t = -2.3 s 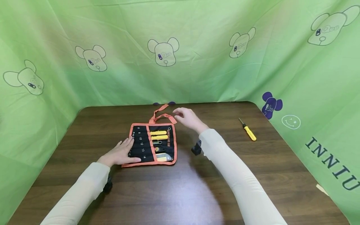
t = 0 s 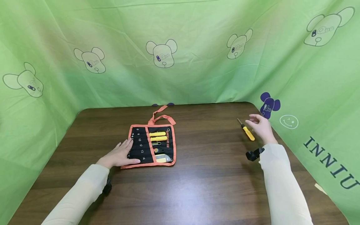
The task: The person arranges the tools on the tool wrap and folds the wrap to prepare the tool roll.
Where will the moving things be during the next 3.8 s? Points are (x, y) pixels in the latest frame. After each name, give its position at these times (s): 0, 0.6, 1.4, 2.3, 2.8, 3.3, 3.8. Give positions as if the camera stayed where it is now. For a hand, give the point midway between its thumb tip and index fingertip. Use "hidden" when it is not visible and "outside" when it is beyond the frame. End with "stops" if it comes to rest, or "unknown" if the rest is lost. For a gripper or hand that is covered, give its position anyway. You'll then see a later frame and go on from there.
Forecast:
yellow-handled screwdriver: (246, 131) (246, 130) (245, 129) (231, 112) (222, 106) (211, 103) (198, 104)
right hand: (257, 118) (259, 131) (260, 134) (247, 116) (238, 110) (227, 106) (215, 107)

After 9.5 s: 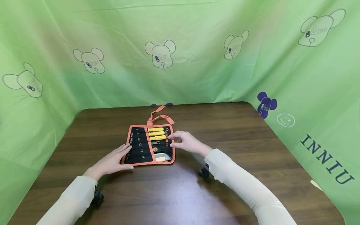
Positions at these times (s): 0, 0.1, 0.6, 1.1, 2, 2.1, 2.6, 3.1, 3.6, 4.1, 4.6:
black tool wrap with orange trim: (149, 145) (149, 145) (149, 145) (149, 144) (149, 139) (150, 138) (150, 138) (150, 138) (150, 137) (150, 135) (151, 131)
left hand: (143, 156) (142, 158) (139, 161) (136, 160) (137, 141) (137, 139) (139, 137) (142, 143) (140, 141) (139, 131) (140, 125)
right hand: (178, 141) (178, 146) (180, 162) (182, 158) (181, 139) (181, 137) (177, 135) (175, 141) (175, 138) (178, 130) (178, 125)

